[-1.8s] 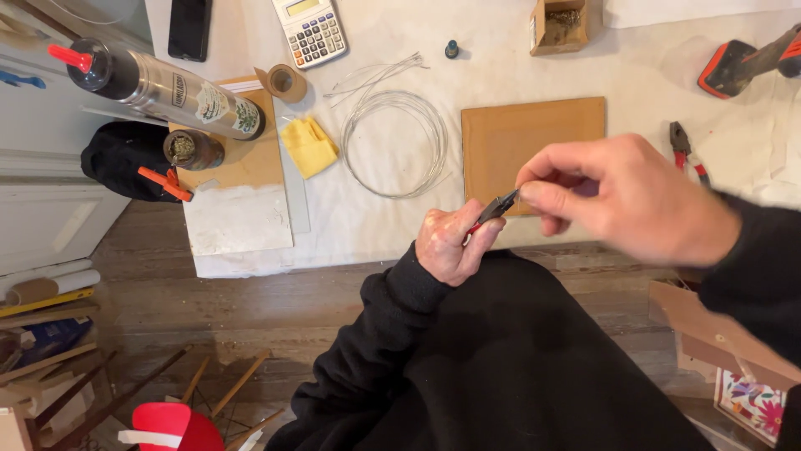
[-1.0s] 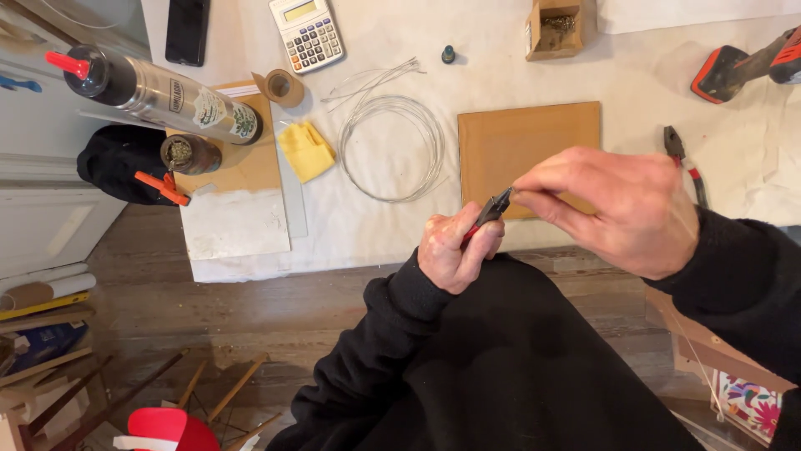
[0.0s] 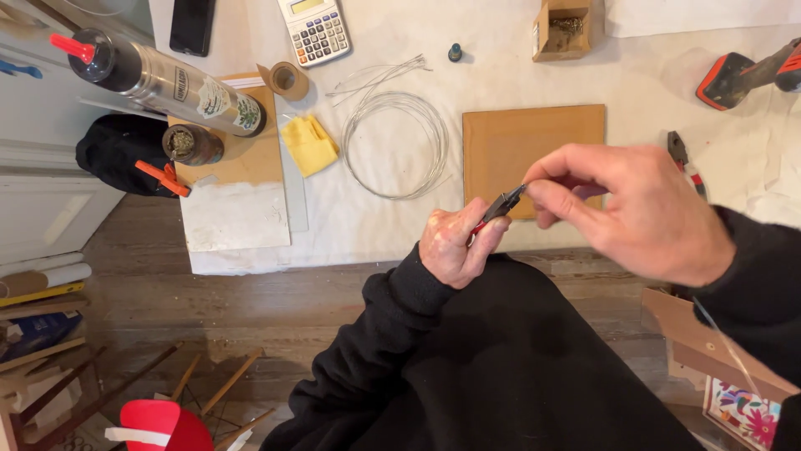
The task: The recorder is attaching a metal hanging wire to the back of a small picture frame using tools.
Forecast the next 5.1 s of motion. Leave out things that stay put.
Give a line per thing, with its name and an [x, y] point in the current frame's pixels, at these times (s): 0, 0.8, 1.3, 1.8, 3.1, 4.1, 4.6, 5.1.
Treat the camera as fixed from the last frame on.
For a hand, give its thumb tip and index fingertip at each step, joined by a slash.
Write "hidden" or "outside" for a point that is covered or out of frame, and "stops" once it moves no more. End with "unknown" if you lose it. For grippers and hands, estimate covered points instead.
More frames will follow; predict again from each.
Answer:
small red-handled pliers: [496, 210] [494, 214] [494, 209] [495, 213] [488, 240] [479, 224] [504, 219] [524, 228]
cut length of hanging wire: [528, 185] [523, 190] [526, 184] [525, 186] [534, 182] [436, 193] [421, 153] [418, 187]
left hand: [502, 221]/[496, 221] [501, 223]/[500, 224] [502, 221]/[501, 221] [503, 221]/[501, 219] [445, 204]/[460, 194] [455, 216]/[453, 207] [477, 213]/[474, 204] [500, 226]/[491, 201]
right hand: [535, 188]/[531, 177] [534, 203]/[542, 179] [540, 199]/[529, 184] [532, 193]/[534, 171] [484, 244]/[493, 262] [477, 229]/[478, 212] [501, 226]/[504, 215] [520, 235]/[524, 226]

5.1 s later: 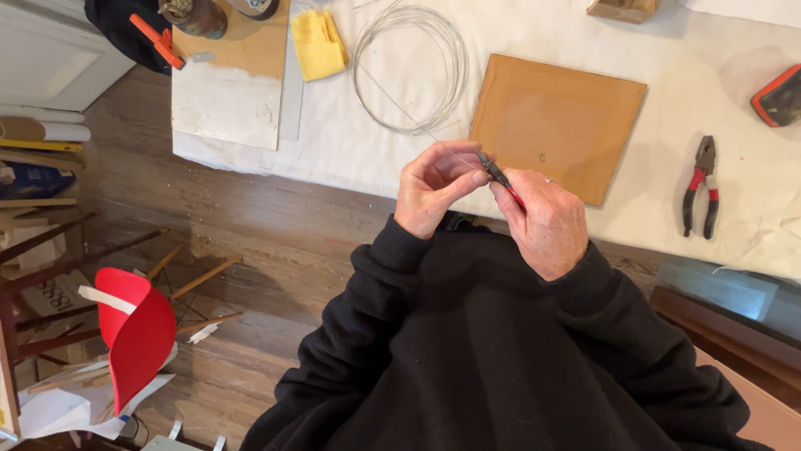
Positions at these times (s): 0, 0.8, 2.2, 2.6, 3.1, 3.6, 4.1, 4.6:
small red-handled pliers: [502, 182] [504, 197] [499, 197] [497, 202] [483, 200] [386, 189] [296, 156] [233, 141]
cut length of hanging wire: [400, 108] [404, 141] [434, 96] [437, 87] [417, 92] [300, 128] [205, 130] [188, 114]
left hand: [478, 176]/[476, 146] [476, 193]/[483, 163] [472, 189]/[473, 154] [470, 194]/[477, 162] [455, 192]/[456, 162] [366, 188]/[356, 162] [259, 158]/[261, 147] [239, 153]/[240, 146]
right hand: [495, 189]/[503, 180] [499, 207]/[501, 187] [491, 206]/[500, 194] [488, 213]/[494, 196] [467, 202]/[477, 192] [378, 195]/[393, 197] [286, 169]/[286, 167] [223, 153]/[222, 146]

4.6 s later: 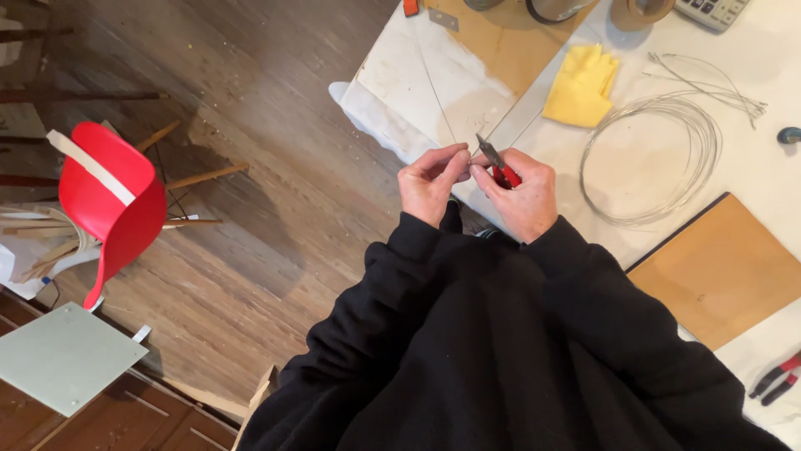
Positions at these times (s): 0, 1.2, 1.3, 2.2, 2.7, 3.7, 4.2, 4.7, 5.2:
small red-handled pliers: [501, 167] [526, 116] [544, 133] [588, 186] stops
large red and black pliers: [782, 376] [782, 376] [782, 376] [782, 376] outside outside outside outside outside
cut length of hanging wire: [431, 81] [437, 107] [446, 113] [750, 249] [799, 296] outside outside outside outside
left hand: [463, 158]/[462, 148] [450, 153]/[450, 147] [455, 157]/[454, 150] [693, 299]/[695, 296] [766, 391]/[762, 387] outside outside outside outside
right hand: [476, 169]/[478, 160] [506, 122]/[507, 129] [529, 138]/[535, 141] [783, 376]/outside outside outside outside outside outside

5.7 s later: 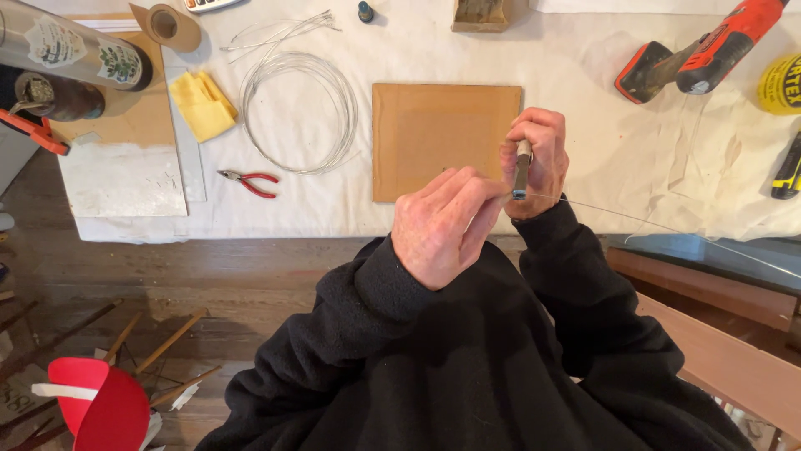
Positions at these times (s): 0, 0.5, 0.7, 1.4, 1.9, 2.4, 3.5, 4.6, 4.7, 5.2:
large red and black pliers: [522, 169] [523, 176] [520, 175] [522, 175] [539, 185] [574, 166] hidden hidden hidden [575, 165]
cut length of hanging wire: [632, 217] [620, 209] [613, 196] [549, 184] hidden hidden [451, 169] [457, 168] [460, 166] [452, 169]
left hand: [498, 202]/[501, 192] [500, 205]/[504, 192] [500, 202]/[504, 189] [499, 194]/[500, 182] [428, 158]/[422, 157] [392, 155]/[392, 157] [394, 161]/[390, 163] [393, 163]/[389, 164] [393, 164]/[390, 165] [397, 167]/[395, 168]
right hand: [506, 142]/[515, 131] [487, 131]/[516, 152] [474, 144]/[503, 146] [484, 134]/[511, 152] [525, 184]/[540, 183] [565, 165]/[582, 148] [509, 18]/[506, 13] [487, 9]/[485, 5] [486, 4]/[484, 3] [447, 124]/[446, 121]

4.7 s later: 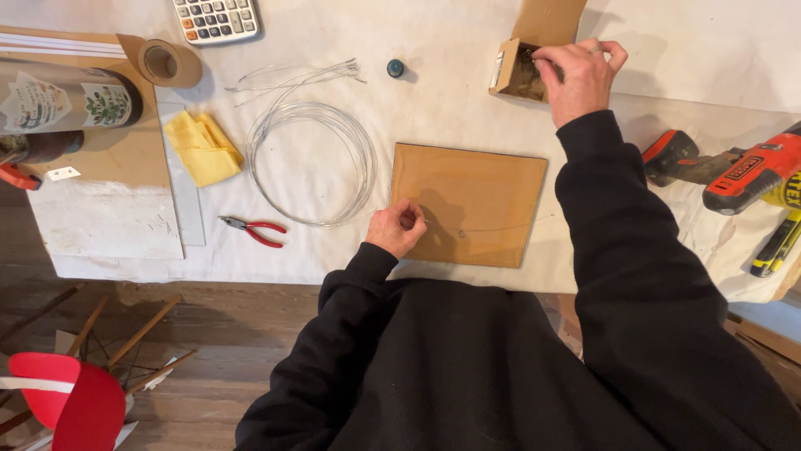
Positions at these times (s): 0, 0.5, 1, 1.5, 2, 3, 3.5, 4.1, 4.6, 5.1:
cut length of hanging wire: [491, 229] [481, 229] [443, 232] [444, 256] [454, 274] [474, 328] [490, 322] [511, 338] [534, 347] [572, 344]
small brass screw: hidden hidden [444, 231] [444, 267] [461, 285] [483, 296] [488, 305] [513, 337] [534, 345] [552, 338]
left hand: [420, 219]/[416, 218] [423, 220]/[420, 220] [434, 233]/[430, 233] [443, 258]/[439, 251] [458, 278]/[444, 268] [474, 304]/[468, 283] [478, 307]/[472, 293] [499, 325]/[495, 307] [516, 330]/[515, 313] [535, 335]/[542, 327]
right hand: [541, 65]/[540, 64] [480, 182]/[479, 176] [452, 233]/[450, 221] [453, 268]/[456, 260] [468, 290]/[477, 281] [499, 297]/[503, 285] [504, 317]/[508, 301] [529, 356]/[536, 351] [545, 371]/[564, 365] [550, 366]/[575, 336]

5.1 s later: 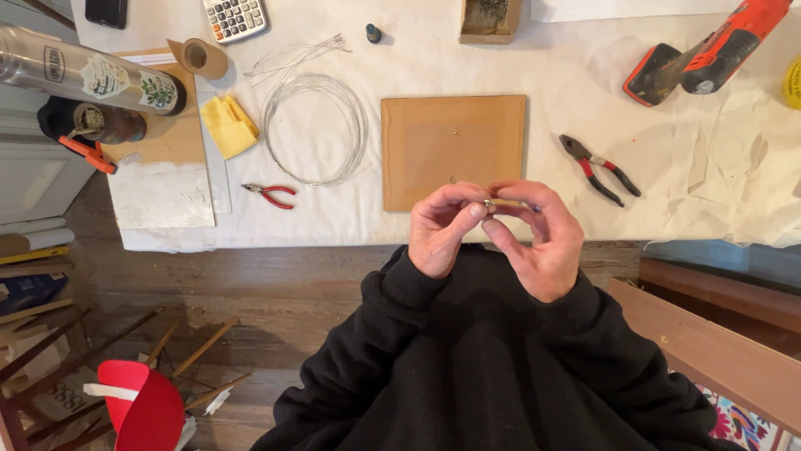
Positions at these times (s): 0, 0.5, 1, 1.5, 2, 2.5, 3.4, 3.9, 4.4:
cut length of hanging wire: [507, 205] [492, 203] [498, 202] [522, 218] [487, 205] [441, 170] [431, 144] [437, 136] [428, 130]
small brass screw: [488, 203] [489, 199] [496, 198] [481, 201] [447, 204] [391, 177] [385, 178] stops
left hand: [479, 211]/[482, 200] [481, 204]/[481, 191] [489, 206]/[496, 186] [472, 206]/[479, 192] [442, 207]/[447, 198] [386, 179]/[388, 174] [381, 183]/[380, 177] [381, 187]/[376, 177] [383, 185]/[370, 172]
right hand: [486, 224]/[501, 189] [500, 211]/[505, 196] [509, 203]/[519, 185] [505, 223]/[507, 211] [497, 203]/[496, 193] [451, 171]/[438, 169] [431, 149]/[424, 152] unknown

